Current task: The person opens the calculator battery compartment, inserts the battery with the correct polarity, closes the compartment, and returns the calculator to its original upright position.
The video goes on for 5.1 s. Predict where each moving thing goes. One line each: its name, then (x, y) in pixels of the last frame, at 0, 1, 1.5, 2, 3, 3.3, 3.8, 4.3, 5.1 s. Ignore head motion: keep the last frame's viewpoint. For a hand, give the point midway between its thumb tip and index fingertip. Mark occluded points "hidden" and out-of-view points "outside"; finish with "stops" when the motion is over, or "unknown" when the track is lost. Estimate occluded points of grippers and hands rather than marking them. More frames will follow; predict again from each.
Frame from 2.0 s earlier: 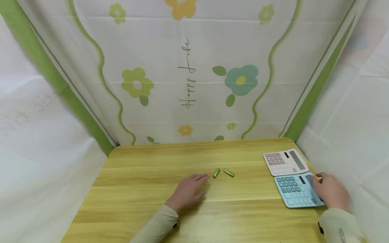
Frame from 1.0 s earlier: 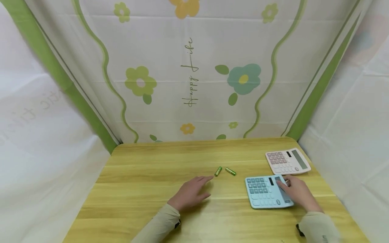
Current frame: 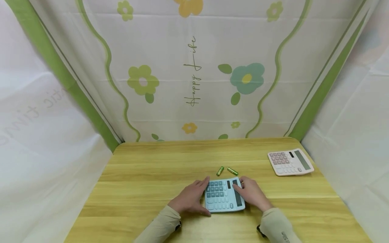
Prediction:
right hand: (237, 188) (236, 193) (235, 189) (233, 184) (229, 182) (230, 182) (231, 185) (231, 183) (227, 178)

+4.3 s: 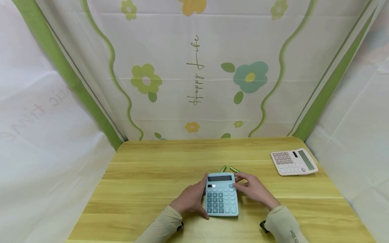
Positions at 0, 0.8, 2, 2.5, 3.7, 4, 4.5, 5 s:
left hand: (209, 197) (213, 197) (215, 190) (222, 186) (212, 186) (209, 188) (206, 194) (207, 197)
right hand: (234, 182) (229, 177) (220, 171) (219, 172) (220, 186) (223, 186) (225, 189) (226, 190)

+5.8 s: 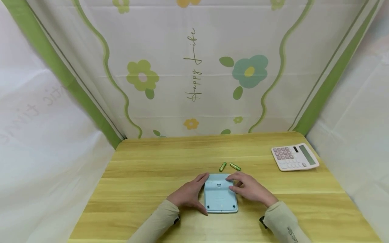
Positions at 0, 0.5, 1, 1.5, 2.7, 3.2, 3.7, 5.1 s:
light blue battery cover: (219, 182) (219, 181) (218, 181) (218, 181) (218, 180) (219, 175) (233, 171) (244, 183)
right hand: (228, 185) (227, 186) (218, 185) (217, 184) (217, 183) (218, 177) (230, 172) (245, 181)

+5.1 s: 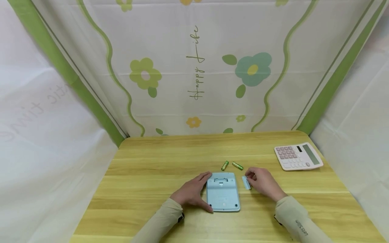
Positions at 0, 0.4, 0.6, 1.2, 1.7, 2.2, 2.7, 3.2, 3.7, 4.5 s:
green battery: (238, 165) (238, 165) (238, 165) (237, 165) (237, 164) (233, 158) (232, 159) (233, 162) (236, 159) (230, 164)
right hand: (247, 180) (247, 180) (246, 175) (237, 166) (237, 166) (232, 162) (230, 162) (230, 157) (235, 156) (229, 164)

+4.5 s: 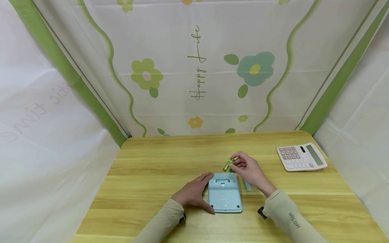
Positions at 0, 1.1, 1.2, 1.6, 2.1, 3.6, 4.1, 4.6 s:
green battery: (232, 165) (221, 180) stops
right hand: (231, 164) (219, 182) (219, 183) (218, 185) (219, 186) (226, 185) (227, 185) (229, 182)

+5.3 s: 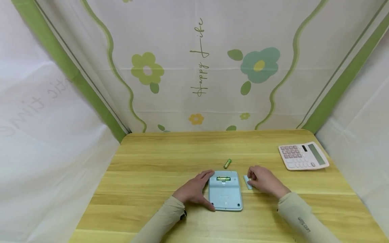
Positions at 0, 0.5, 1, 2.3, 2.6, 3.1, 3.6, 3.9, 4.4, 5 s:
light blue battery cover: (248, 182) (251, 182) (252, 177) (224, 177) (223, 177) (223, 177) stops
right hand: (249, 183) (252, 182) (253, 177) (222, 182) (221, 184) (221, 185) (222, 185) stops

